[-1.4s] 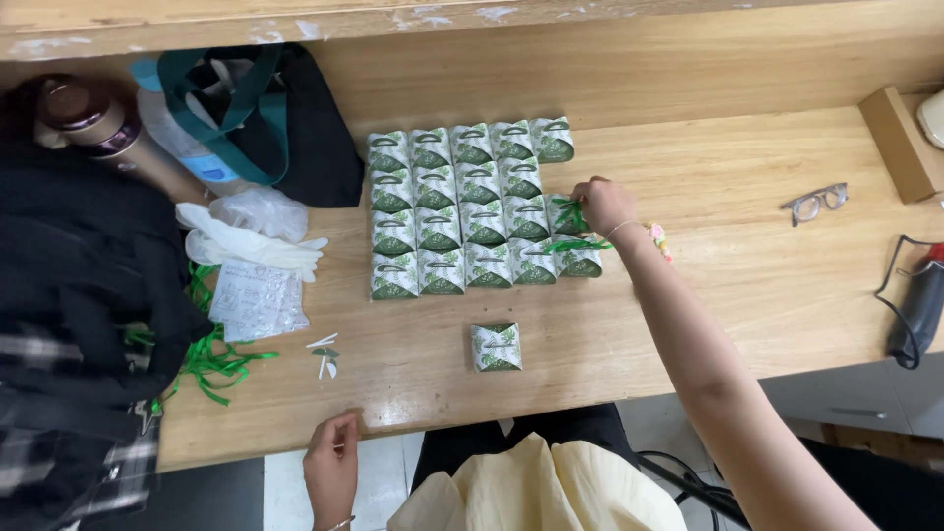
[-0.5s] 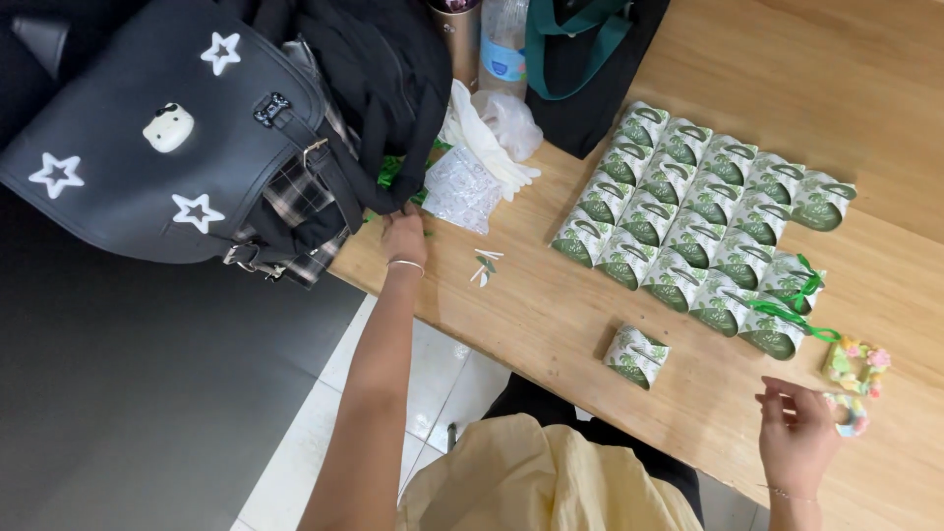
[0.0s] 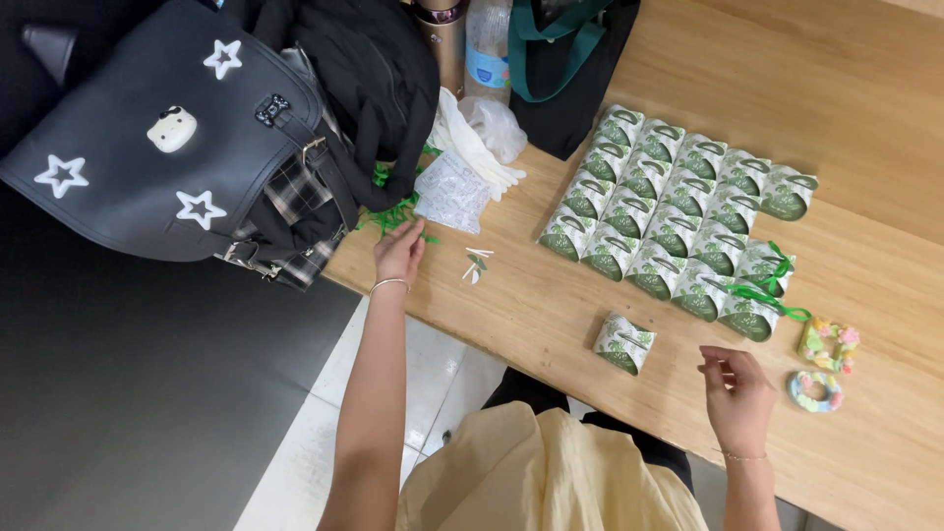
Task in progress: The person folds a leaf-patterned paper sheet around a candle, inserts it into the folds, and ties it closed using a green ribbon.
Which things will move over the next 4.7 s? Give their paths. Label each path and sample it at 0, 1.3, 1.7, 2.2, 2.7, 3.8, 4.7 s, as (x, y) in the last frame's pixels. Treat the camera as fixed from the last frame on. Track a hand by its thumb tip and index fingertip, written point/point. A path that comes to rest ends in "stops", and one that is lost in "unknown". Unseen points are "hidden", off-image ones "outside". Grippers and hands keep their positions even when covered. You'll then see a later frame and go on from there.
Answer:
leaf-patterned paper candle package: (624, 344) (624, 344) (629, 357) (624, 370) (629, 370) (622, 360) (646, 368)
green ribbon: (410, 232) (648, 445) (607, 408) (606, 415) (609, 418) (669, 374) (703, 340)
left hand: (418, 223)/(410, 220) (650, 451)/(653, 430) (640, 367)/(651, 352) (635, 374)/(641, 367) (636, 366)/(641, 362) (656, 322)/(651, 325) (708, 330)/(711, 320)
right hand: (714, 359)/(707, 351) (650, 450)/(642, 450) (659, 391)/(655, 390) (643, 374)/(638, 376) (652, 376)/(643, 377) (694, 395)/(693, 410) (712, 357)/(708, 344)

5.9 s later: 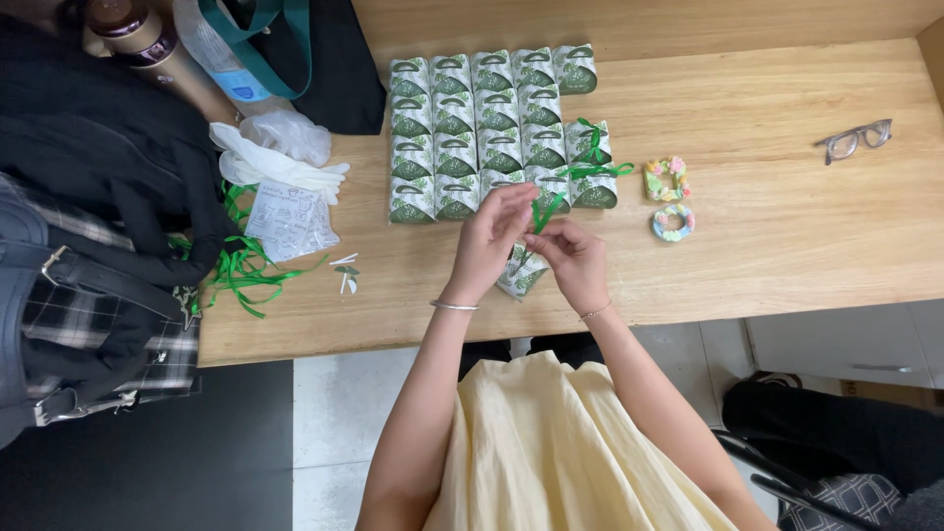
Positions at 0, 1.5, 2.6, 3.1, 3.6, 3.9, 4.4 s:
green ribbon: (540, 218) (538, 243) (526, 261) (520, 258) (515, 250) (513, 265) (511, 261)
left hand: (528, 211)/(527, 191) (531, 241)/(524, 248) (529, 253)/(519, 252) (525, 250)/(528, 251) (463, 221)/(469, 225) (434, 231)/(444, 232) (432, 218)/(437, 220)
right hand: (531, 239)/(532, 233) (533, 251)/(534, 232) (542, 259)/(537, 240) (534, 265)/(532, 250) (558, 270)/(552, 271) (569, 290)/(568, 295) (564, 302)/(570, 301)

